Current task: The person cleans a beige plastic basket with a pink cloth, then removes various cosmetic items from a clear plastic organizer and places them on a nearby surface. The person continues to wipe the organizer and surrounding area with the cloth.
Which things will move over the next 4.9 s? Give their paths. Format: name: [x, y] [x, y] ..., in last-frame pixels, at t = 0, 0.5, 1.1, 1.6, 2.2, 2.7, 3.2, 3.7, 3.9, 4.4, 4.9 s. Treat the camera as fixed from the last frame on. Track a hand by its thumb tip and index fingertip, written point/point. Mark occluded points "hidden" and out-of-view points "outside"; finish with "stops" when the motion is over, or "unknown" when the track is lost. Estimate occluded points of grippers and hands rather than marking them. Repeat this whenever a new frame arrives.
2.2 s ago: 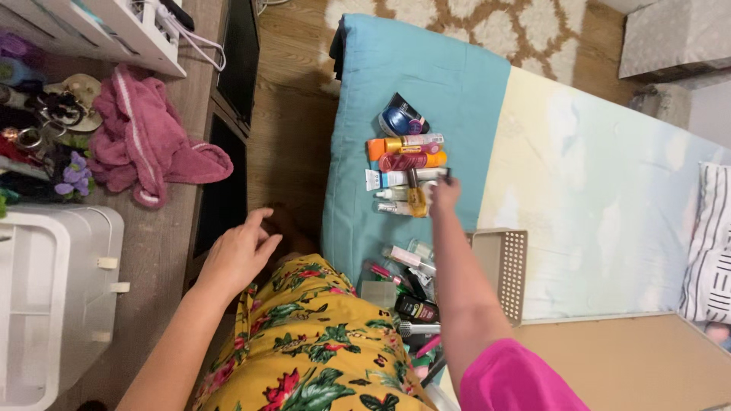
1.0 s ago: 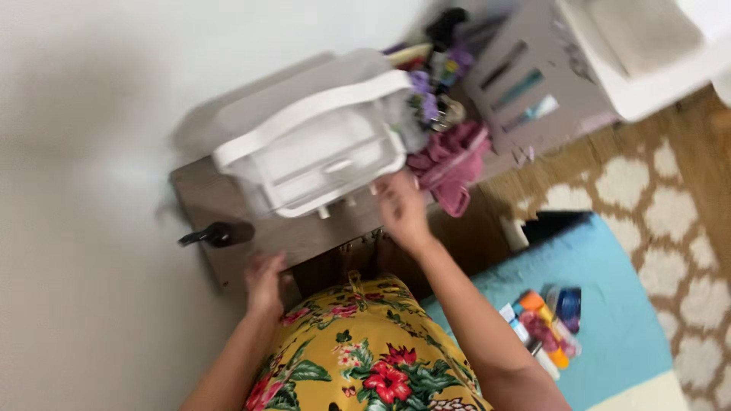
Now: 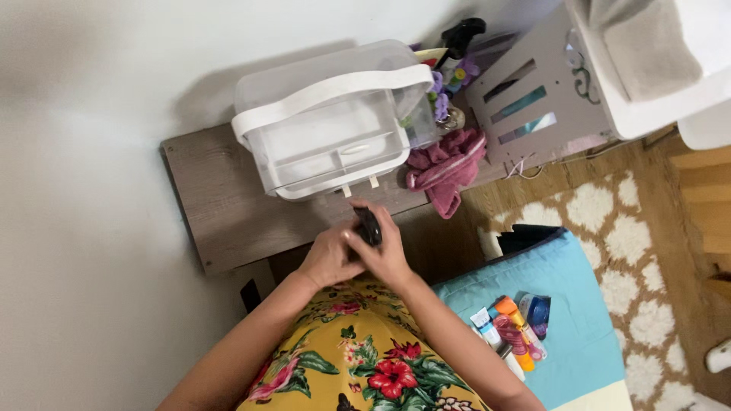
brown spray bottle with black trigger: [365, 232] [374, 198] [372, 225] [244, 222] [252, 209] stops
pink cloth: [447, 167] [447, 167] [447, 167] [447, 167] [394, 226] [359, 136] [378, 138] [349, 123] [329, 134] [379, 141] [338, 155]
left hand: [371, 264]/[365, 227] [339, 224]/[333, 206] [377, 261]/[368, 238] [273, 223]/[252, 217] [314, 241]/[292, 235] [304, 117]/[295, 89] [307, 114]/[300, 85] [310, 109]/[301, 79] [307, 110]/[298, 81] stops
right hand: [346, 234]/[355, 204] [371, 157]/[373, 158] [347, 201]/[365, 190] [455, 175]/[484, 178] [422, 218]/[430, 193] [340, 132]/[357, 96] [320, 125]/[320, 114] [282, 147]/[280, 126] [310, 157]/[302, 148] [364, 174]/[361, 162] [304, 170]/[298, 171]

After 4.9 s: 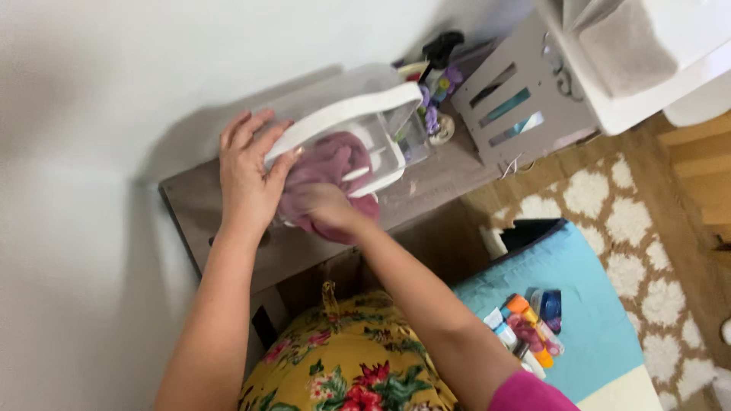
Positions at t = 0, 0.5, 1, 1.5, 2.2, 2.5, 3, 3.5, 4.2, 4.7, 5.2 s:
brown spray bottle with black trigger: [262, 239] [262, 239] [262, 239] [262, 239] [262, 239] [262, 239] [262, 239] [262, 239] [425, 227] [488, 182] [491, 125]
pink cloth: [331, 183] [424, 247] [394, 167] [387, 189] [396, 292] [290, 303] [293, 201] [141, 396] [292, 149] [276, 151] [240, 180]
clear and white plastic organizer with handle: [337, 143] [337, 143] [333, 156] [332, 156] [334, 168] [334, 168] [346, 154] [348, 166] [348, 166] [348, 166] [351, 185]
left hand: [300, 152]/[289, 122] [313, 226]/[261, 206] [308, 232]/[271, 205] [303, 242]/[268, 208] [387, 288]/[406, 265] [284, 287]/[297, 265] [298, 220]/[272, 177] [173, 320]/[157, 285] [300, 173]/[277, 135] [263, 163]/[261, 168] [225, 174]/[246, 171]
right hand: [299, 200]/[293, 201] [454, 263]/[443, 237] [394, 177]/[414, 157] [377, 206]/[386, 185] [417, 312]/[411, 273] [424, 168]/[434, 144] [413, 140]/[400, 112] [284, 256]/[288, 227] [403, 223]/[412, 203] [435, 181]/[433, 164] [409, 132]/[424, 117]

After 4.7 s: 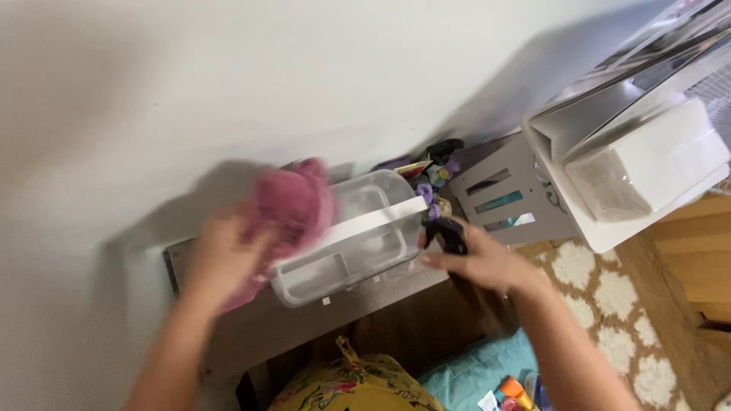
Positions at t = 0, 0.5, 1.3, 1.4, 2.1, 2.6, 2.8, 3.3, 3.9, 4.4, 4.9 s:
brown spray bottle with black trigger: [468, 268] [470, 224] [433, 283] [434, 278] [445, 249] [452, 237] [451, 235] [446, 238] hidden hidden hidden
pink cloth: [286, 219] [247, 241] [261, 236] [266, 251] [334, 266] [349, 177] [319, 204] [330, 251] [336, 235] [273, 270] [326, 191]
clear and white plastic organizer with handle: [348, 240] [347, 252] [360, 240] [363, 243] [372, 227] [373, 241] [372, 241] [378, 241] [367, 249] [353, 252] [350, 255]
left hand: [273, 230]/[269, 232] [235, 235]/[252, 230] [240, 243]/[255, 244] [244, 256]/[264, 254] [355, 274]/[349, 238] [338, 168]/[338, 172] [314, 199]/[307, 195] [360, 278]/[369, 243] [372, 250]/[374, 223] [274, 248]/[275, 221] [375, 163]/[378, 159]
right hand: [424, 262]/[422, 245] [406, 222]/[418, 207] [425, 241]/[430, 243] [428, 237]/[433, 237] [434, 212]/[436, 196] [449, 218]/[453, 213] [449, 221]/[458, 214] [447, 248]/[471, 219] [423, 223]/[412, 184] [413, 227]/[401, 189] [410, 228]/[399, 190]

